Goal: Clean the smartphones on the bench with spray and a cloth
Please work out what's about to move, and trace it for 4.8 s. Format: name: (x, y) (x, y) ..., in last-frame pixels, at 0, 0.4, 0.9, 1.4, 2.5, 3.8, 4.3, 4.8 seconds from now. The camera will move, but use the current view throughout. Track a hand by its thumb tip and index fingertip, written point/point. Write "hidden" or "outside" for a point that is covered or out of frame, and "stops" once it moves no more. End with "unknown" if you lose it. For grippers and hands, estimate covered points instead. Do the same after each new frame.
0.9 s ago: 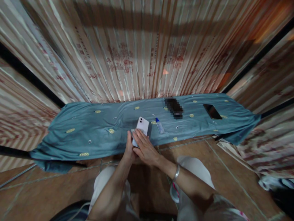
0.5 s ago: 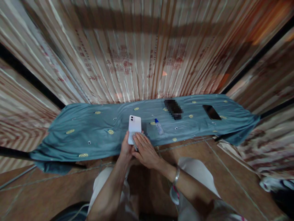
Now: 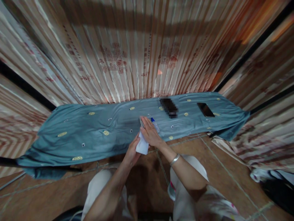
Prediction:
white smartphone: (143, 142) (139, 133) (132, 129) (131, 131) hidden (143, 137) (143, 144) (136, 133)
small grey cleaning cloth: (138, 130) (144, 124) (136, 135) (136, 146) (139, 140) (149, 126) (138, 129) (131, 148)
left hand: (140, 137)/(141, 130) (135, 134)/(137, 129) (127, 131)/(132, 127) (126, 131)/(133, 127) unknown
right hand: (141, 129)/(141, 117) (143, 125)/(145, 117) (136, 137)/(137, 128) (137, 145)/(134, 141) (140, 135)/(138, 134) (150, 122)/(149, 121) (142, 133)/(136, 125) (134, 149)/(126, 142)

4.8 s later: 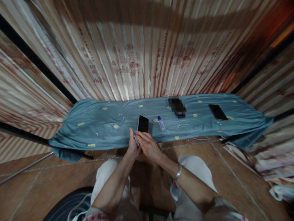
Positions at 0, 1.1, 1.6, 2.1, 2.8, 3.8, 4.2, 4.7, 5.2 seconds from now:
white smartphone: (143, 128) (149, 136) (141, 127) (150, 135) (149, 130) (136, 125) (139, 125) (151, 139) (150, 136)
small grey cleaning cloth: (137, 141) (150, 121) (137, 136) (149, 121) (156, 123) (144, 136) (138, 136) (150, 121) (160, 123)
left hand: (132, 129)/(144, 132) (141, 131)/(152, 131) (131, 128)/(145, 132) (147, 130)/(150, 127) (144, 129)/(148, 127) (132, 124)/(137, 121) (136, 127)/(139, 122) (152, 136)/(150, 128) (147, 134)/(147, 127)
right hand: (140, 141)/(133, 135) (153, 126)/(148, 118) (139, 143)/(134, 136) (152, 127)/(146, 120) (155, 120)/(153, 124) (147, 138)/(141, 135) (142, 139)/(135, 132) (153, 124)/(147, 119) (159, 122)/(156, 125)

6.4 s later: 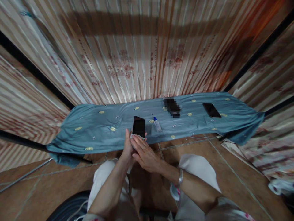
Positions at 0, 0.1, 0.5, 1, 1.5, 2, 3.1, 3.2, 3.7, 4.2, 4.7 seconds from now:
white smartphone: (138, 130) (136, 130) (143, 129) (149, 138) (149, 137) (143, 129) (136, 125) (136, 125) (134, 125) (147, 130) (147, 132)
small grey cleaning cloth: (133, 137) (132, 141) (144, 127) (151, 126) (158, 125) (150, 132) (147, 140) (147, 141) (148, 135) (145, 137) (144, 140)
left hand: (128, 129)/(143, 130) (128, 128)/(141, 129) (139, 128)/(144, 125) (146, 133)/(149, 130) (146, 135)/(146, 127) (139, 128)/(139, 122) (138, 127)/(128, 115) (139, 127)/(129, 115) (132, 123)/(133, 119) (141, 128)/(147, 126) (142, 130)/(150, 131)
right hand: (134, 154)/(131, 139) (133, 156)/(130, 141) (144, 136)/(142, 124) (149, 136)/(141, 130) (157, 122)/(154, 122) (147, 126)/(147, 129) (145, 131)/(145, 133) (145, 135)/(144, 135) (151, 130)/(145, 129) (140, 146)/(143, 128) (142, 153)/(143, 133)

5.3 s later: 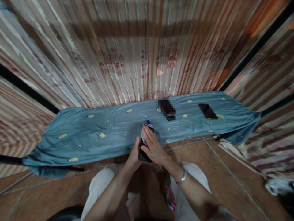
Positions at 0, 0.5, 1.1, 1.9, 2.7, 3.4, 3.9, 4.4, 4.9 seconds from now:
white smartphone: (146, 146) (136, 134) (143, 148) (143, 147) (136, 142) (128, 135) (139, 148) (134, 145) (131, 146)
small grey cleaning cloth: (145, 134) (133, 148) (142, 132) (141, 131) (133, 132) (130, 141) (137, 131) (140, 130) (129, 133)
left hand: (140, 136)/(148, 136) (128, 133)/(142, 135) (141, 139)/(144, 136) (139, 138)/(144, 136) (129, 137)/(137, 133) (123, 134)/(132, 132) (133, 139)/(140, 135) (131, 142)/(134, 137) (124, 139)/(131, 135)
right hand: (141, 147)/(142, 130) (136, 153)/(130, 140) (144, 136)/(138, 127) (142, 137)/(138, 126) (134, 142)/(131, 129) (132, 150)/(128, 137) (137, 140)/(135, 128) (140, 134)/(139, 124) (131, 143)/(126, 131)

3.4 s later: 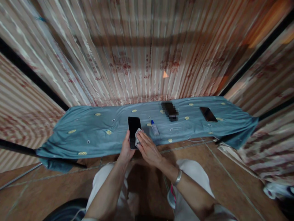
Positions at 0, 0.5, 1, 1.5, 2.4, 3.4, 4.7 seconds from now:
white smartphone: (135, 132) (145, 144) (141, 141) (137, 141) (130, 135) (141, 142) (132, 136)
small grey cleaning cloth: (137, 137) (144, 128) (146, 127) (137, 130) (131, 138) (146, 127) (145, 132)
left hand: (130, 131)/(138, 129) (140, 135)/(145, 132) (138, 137)/(141, 133) (131, 135)/(137, 132) (125, 134)/(134, 132) (139, 138)/(141, 133) (123, 131)/(134, 130)
right hand: (139, 145)/(136, 133) (144, 136)/(142, 125) (146, 131)/(145, 122) (138, 139)/(134, 128) (132, 148)/(129, 135) (144, 130)/(144, 122) (147, 134)/(145, 126)

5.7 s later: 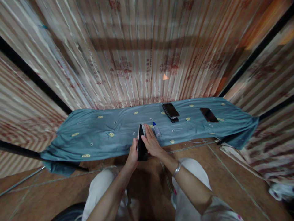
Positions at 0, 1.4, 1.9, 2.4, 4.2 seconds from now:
white smartphone: (142, 143) (141, 142) (143, 143) (139, 137) (133, 135)
small grey cleaning cloth: (145, 129) (139, 132) (145, 127) (142, 132) (136, 146)
left hand: (136, 137)/(144, 135) (132, 136)/(142, 133) (141, 137)/(145, 134) (134, 134)/(137, 129) (128, 133)/(133, 129)
right hand: (142, 136)/(144, 124) (138, 145)/(135, 134) (144, 135)/(145, 123) (144, 135)/(141, 129) (139, 152)/(134, 147)

